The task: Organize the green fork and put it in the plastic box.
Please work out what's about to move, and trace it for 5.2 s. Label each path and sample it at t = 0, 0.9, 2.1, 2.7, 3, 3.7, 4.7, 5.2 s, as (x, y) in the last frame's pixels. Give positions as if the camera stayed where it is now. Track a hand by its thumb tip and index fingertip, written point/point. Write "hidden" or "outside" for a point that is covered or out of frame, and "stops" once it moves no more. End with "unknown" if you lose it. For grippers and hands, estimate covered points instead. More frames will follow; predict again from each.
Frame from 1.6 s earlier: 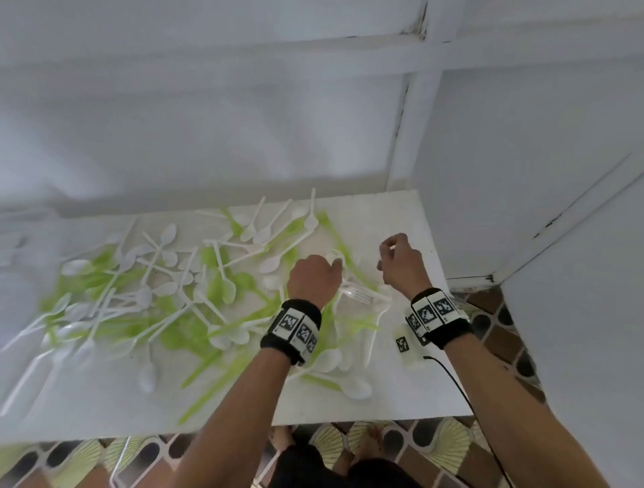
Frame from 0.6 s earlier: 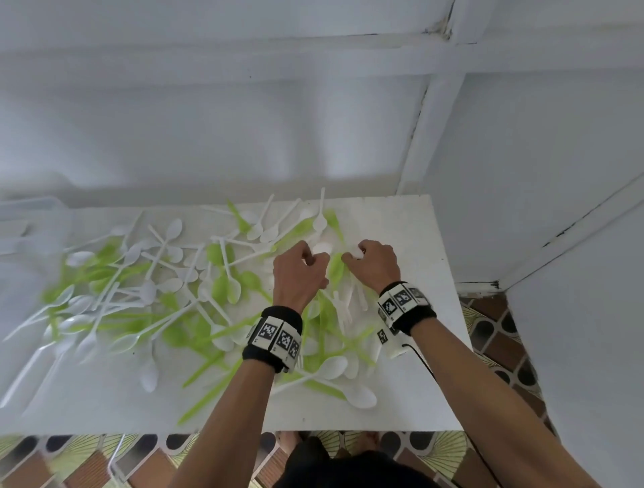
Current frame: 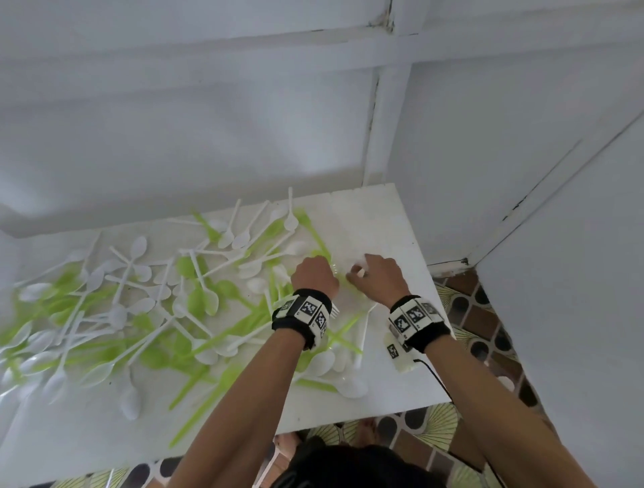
bunch of white plastic forks: (360, 268) (321, 297) (350, 264) (365, 248) (352, 253) (265, 311) (316, 303) (334, 285)
small bunch of white plastic forks: (330, 268) (266, 239) (291, 373) (286, 350) (254, 292) (176, 263) (266, 311) (259, 318)
left hand: (331, 278)/(321, 271) (278, 242)/(277, 253) (276, 358)/(298, 364) (284, 347)/(291, 348) (285, 300)/(277, 296) (191, 259)/(193, 260) (281, 320)/(275, 297) (270, 317)/(254, 310)
right hand: (350, 274)/(361, 280) (307, 313)/(328, 299) (345, 275)/(348, 266) (343, 243)/(349, 255) (332, 245)/(342, 256) (256, 344)/(261, 315) (308, 324)/(311, 303) (322, 302)/(338, 289)

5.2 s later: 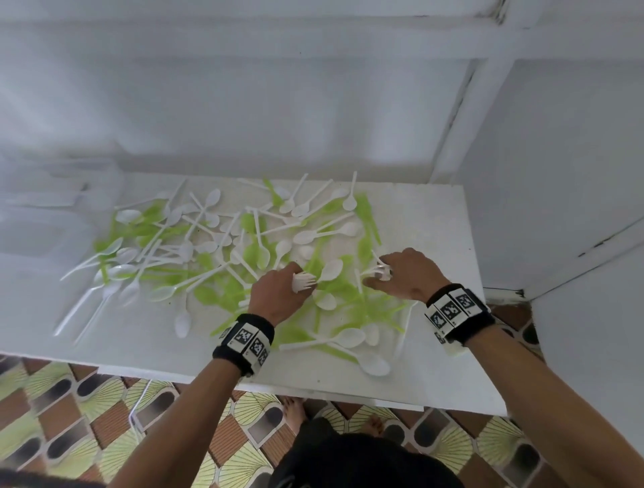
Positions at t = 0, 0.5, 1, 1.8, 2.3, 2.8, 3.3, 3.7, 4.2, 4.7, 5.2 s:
bunch of white plastic forks: (379, 270) (359, 272) (286, 224) (177, 212) (190, 202) (201, 192) (203, 190) (195, 190) (191, 207) (178, 199) (168, 218)
small bunch of white plastic forks: (303, 282) (300, 280) (243, 237) (139, 216) (156, 228) (164, 233) (169, 235) (167, 238) (161, 233) (163, 228) hidden
left hand: (313, 284)/(300, 274) (304, 281)/(297, 283) (259, 233)/(255, 250) (146, 223)/(159, 230) (154, 220)/(170, 226) (164, 203)/(181, 217) (162, 206)/(185, 219) (168, 205)/(187, 219) (164, 206)/(170, 218) (162, 205)/(181, 208) (161, 200)/(171, 201)
right hand: (365, 281)/(383, 275) (354, 282)/(366, 283) (264, 221)/(272, 226) (158, 220)/(163, 221) (170, 205)/(173, 211) (174, 199)/(183, 202) (179, 195)/(185, 196) (171, 197)/(180, 196) (175, 195)/(179, 202) (153, 198)/(169, 207) (150, 203)/(147, 210)

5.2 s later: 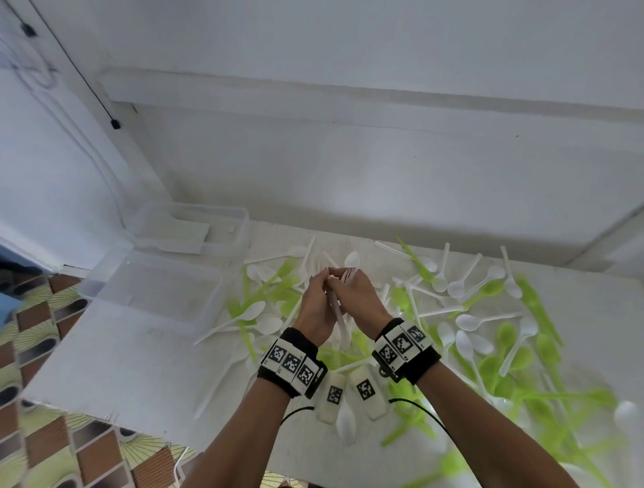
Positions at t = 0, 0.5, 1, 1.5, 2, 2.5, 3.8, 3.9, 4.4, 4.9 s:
bunch of white plastic forks: (340, 297) (329, 302) (331, 318) (332, 310) (333, 302) (298, 302) hidden hidden hidden (180, 241)
left hand: (329, 273)/(343, 277) (337, 279)/(342, 287) (336, 301)/(349, 295) (335, 285)/(338, 294) (347, 291)/(323, 276) (312, 291)/(312, 276) unknown
right hand: (326, 279)/(318, 285) (350, 267)/(350, 276) (328, 282)/(337, 272) (350, 259)/(333, 270) (334, 271)/(332, 273) (304, 275)/(299, 278) unknown

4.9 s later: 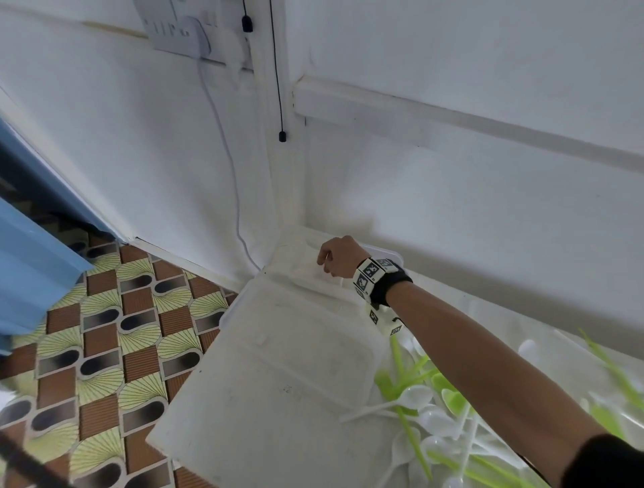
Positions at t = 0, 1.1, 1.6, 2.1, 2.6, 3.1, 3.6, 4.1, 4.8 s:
bunch of green plastic forks: hidden hidden hidden hidden (468, 369) (508, 351) (543, 366) (539, 437) (563, 432)
small bunch of green plastic forks: hidden hidden hidden hidden (447, 340) (445, 320) (446, 412) (445, 447) (494, 474)

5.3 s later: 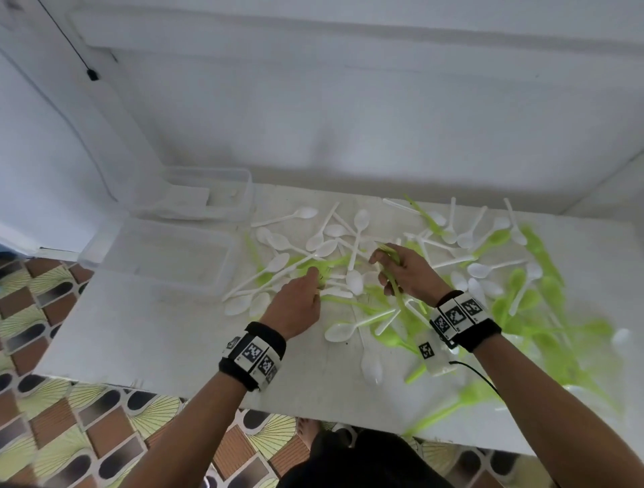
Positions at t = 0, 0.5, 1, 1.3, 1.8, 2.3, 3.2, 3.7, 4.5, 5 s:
bunch of green plastic forks: (388, 260) (381, 288) (427, 245) (421, 233) (393, 275) (435, 261) (413, 331) (420, 257) (443, 269) (417, 267)
small bunch of green plastic forks: (318, 273) (361, 305) (329, 265) (313, 262) (343, 265) (394, 295) (363, 303) (344, 275) (390, 297) (368, 301)
left hand: (318, 295)/(317, 287) (360, 309)/(360, 295) (324, 277)/(326, 260) (326, 256)/(306, 279) (341, 263)/(342, 257) (415, 318)/(397, 296) (370, 313)/(371, 306) (350, 280)/(358, 279) (386, 296)/(396, 272) (369, 286)/(376, 262)
right hand: (379, 253)/(373, 265) (372, 295)/(387, 289) (414, 237)/(405, 251) (408, 229)/(397, 237) (393, 281)/(390, 267) (425, 275)/(436, 268) (408, 341)/(399, 326) (403, 260)/(405, 249) (416, 265)/(424, 279) (394, 275)/(396, 268)

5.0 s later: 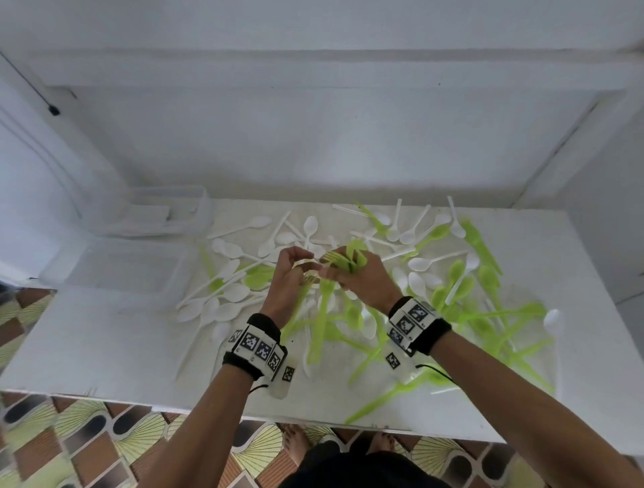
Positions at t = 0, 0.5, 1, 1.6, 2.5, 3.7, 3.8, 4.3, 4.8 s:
bunch of green plastic forks: (342, 262) (320, 269) (339, 269) (380, 273) (429, 263) (390, 220) (387, 221) (404, 222) (417, 240)
small bunch of green plastic forks: (302, 297) (303, 308) (310, 289) (346, 289) (397, 293) (352, 265) (348, 263) (339, 252) (380, 261)
left hand: (301, 282)/(308, 260) (301, 290)/(304, 264) (321, 289)/(326, 302) (365, 290)/(354, 293) (405, 266)/(423, 268) (364, 272)/(358, 283) (358, 271)/(356, 280) (349, 256)/(350, 268) (401, 270)/(398, 270)
right hand: (320, 270)/(325, 264) (301, 285)/(307, 280) (317, 269)/(323, 282) (362, 268)/(362, 274) (403, 268)/(403, 266) (384, 218)/(395, 218) (383, 222)/(395, 221) (398, 231)/(402, 227) (398, 254)/(408, 256)

